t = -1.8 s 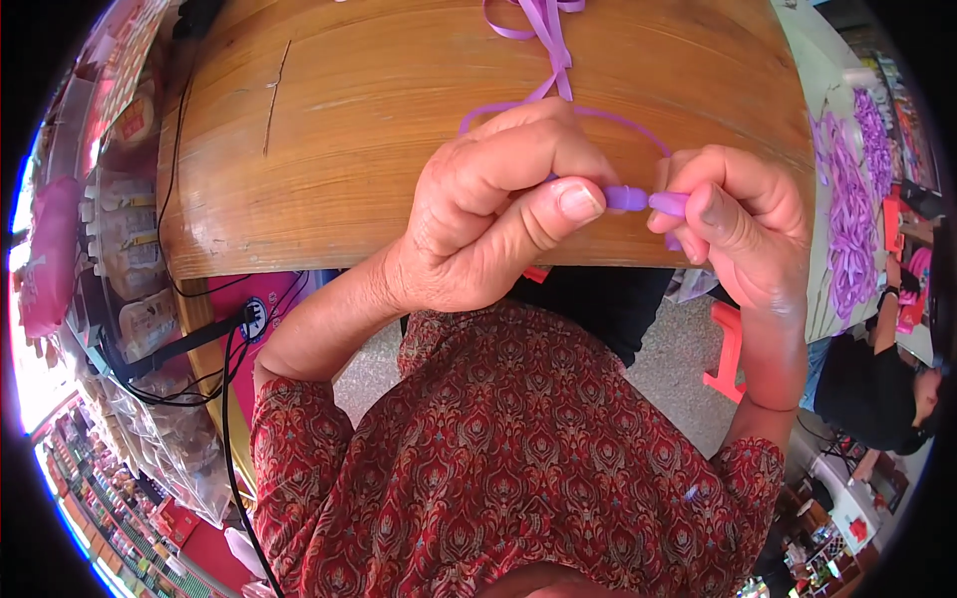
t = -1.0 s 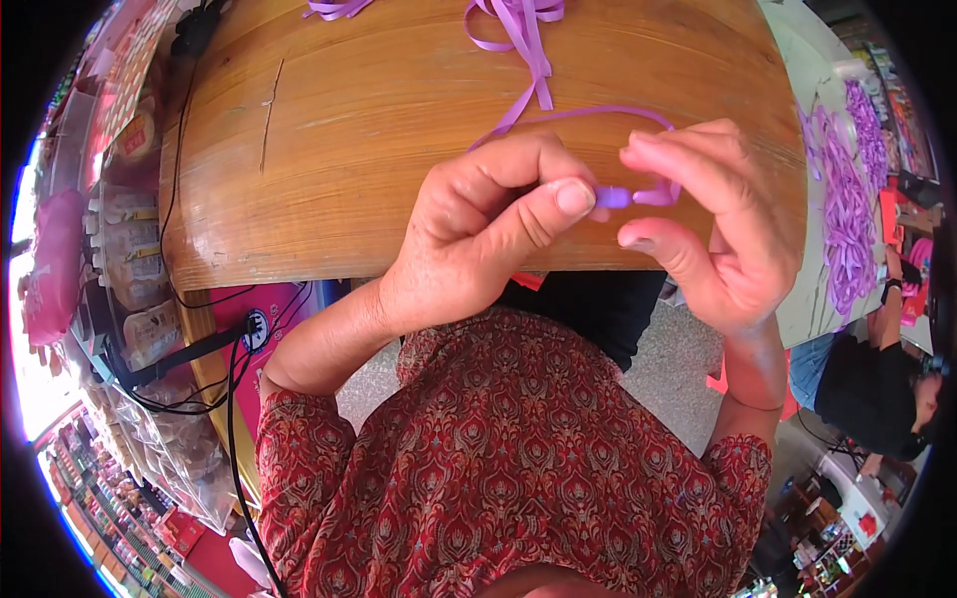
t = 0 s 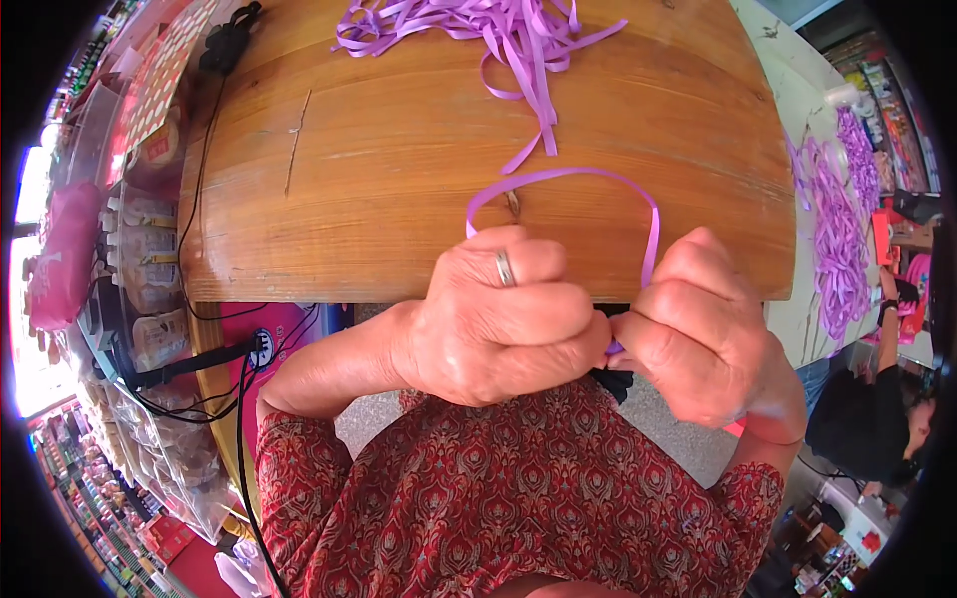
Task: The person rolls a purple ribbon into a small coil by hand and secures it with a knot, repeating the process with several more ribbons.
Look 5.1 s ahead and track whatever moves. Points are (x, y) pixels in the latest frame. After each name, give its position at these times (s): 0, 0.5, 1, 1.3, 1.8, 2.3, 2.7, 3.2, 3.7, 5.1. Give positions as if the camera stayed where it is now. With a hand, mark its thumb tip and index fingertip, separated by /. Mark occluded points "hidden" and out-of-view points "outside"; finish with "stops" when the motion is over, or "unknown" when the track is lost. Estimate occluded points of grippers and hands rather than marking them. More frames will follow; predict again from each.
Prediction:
purple ribbon with plastic clasp: (615, 344) (618, 294) (692, 218) (756, 219) (727, 219) (716, 160) (717, 157) (759, 188) (840, 134) hidden
left hand: (551, 347)/(584, 330) (596, 314)/(603, 278) (587, 242)/(591, 238) (572, 150)/(581, 132) (561, 67)/(570, 59) (555, 70)/(577, 59) (548, 89)/(567, 65) (624, 164)/(636, 115) (625, 191)/(637, 176) (643, 204)/(642, 194)
right hand: (620, 354)/(636, 324) (626, 311)/(629, 311) (791, 220)/(762, 237) (861, 312)/(832, 290) (804, 327)/(796, 310) (848, 273)/(833, 254) (838, 243)/(826, 232) (891, 236)/(885, 217) (842, 106)/(851, 85) (528, 19)/(520, 4)

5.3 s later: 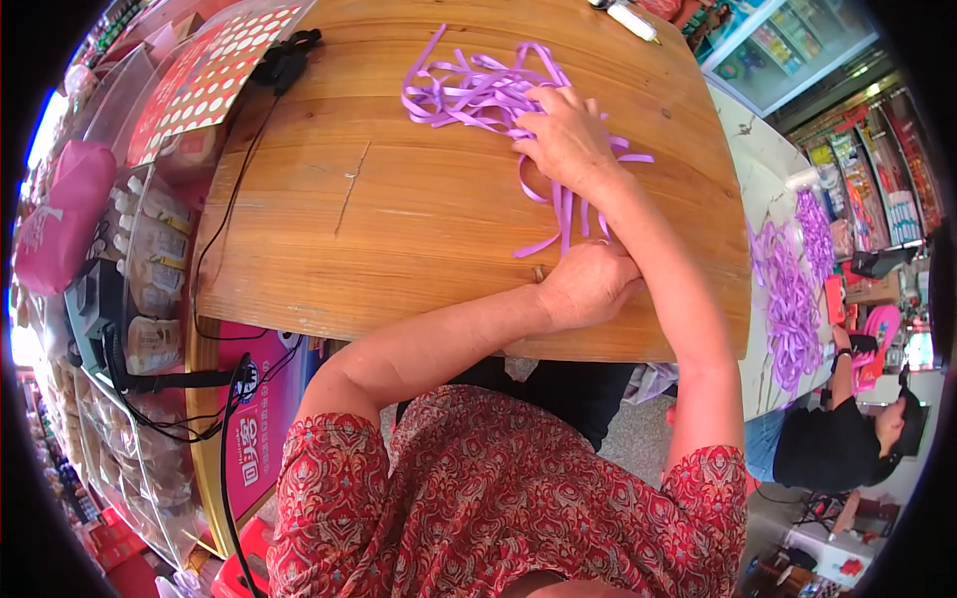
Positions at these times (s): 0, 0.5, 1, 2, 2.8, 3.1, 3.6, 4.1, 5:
plain purple ribbon strip: (596, 122) (640, 96) (704, 194) (630, 240) (666, 270) (662, 281) (659, 288) (695, 298) (663, 280)
left hand: (638, 284)/(641, 274) (641, 269)/(642, 262) (614, 169)/(618, 143) (628, 202)/(627, 181) (655, 267)/(656, 268) (656, 279)/(656, 277) (659, 289)/(655, 290) (683, 297)/(686, 285) (663, 292)/(662, 286)
right hand: (527, 136)/(529, 121) (648, 59)/(632, 44) (769, 199)/(754, 176) (681, 253)/(677, 235) (728, 285)/(730, 257) (677, 300)/(687, 272) (681, 301)/(682, 291) (711, 326)/(695, 316) (666, 298)/(679, 287)

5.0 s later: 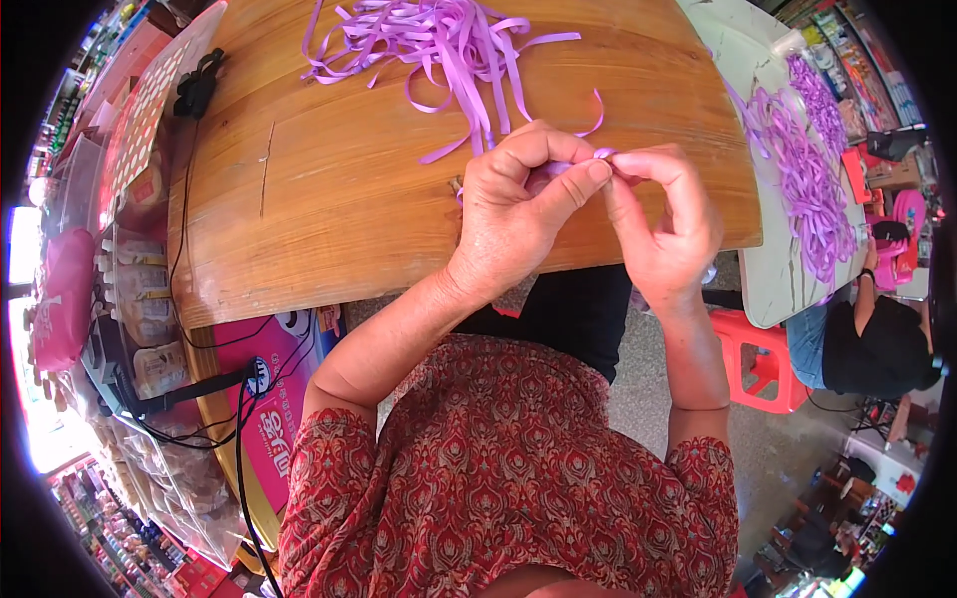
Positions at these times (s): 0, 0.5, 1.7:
plain purple ribbon strip: (598, 155) (610, 183) (587, 151)
left hand: (601, 169)/(599, 163) (598, 196)/(604, 192) (585, 153)/(581, 156)
right hand: (615, 178)/(621, 158) (623, 208)/(606, 163) (613, 154)/(606, 132)

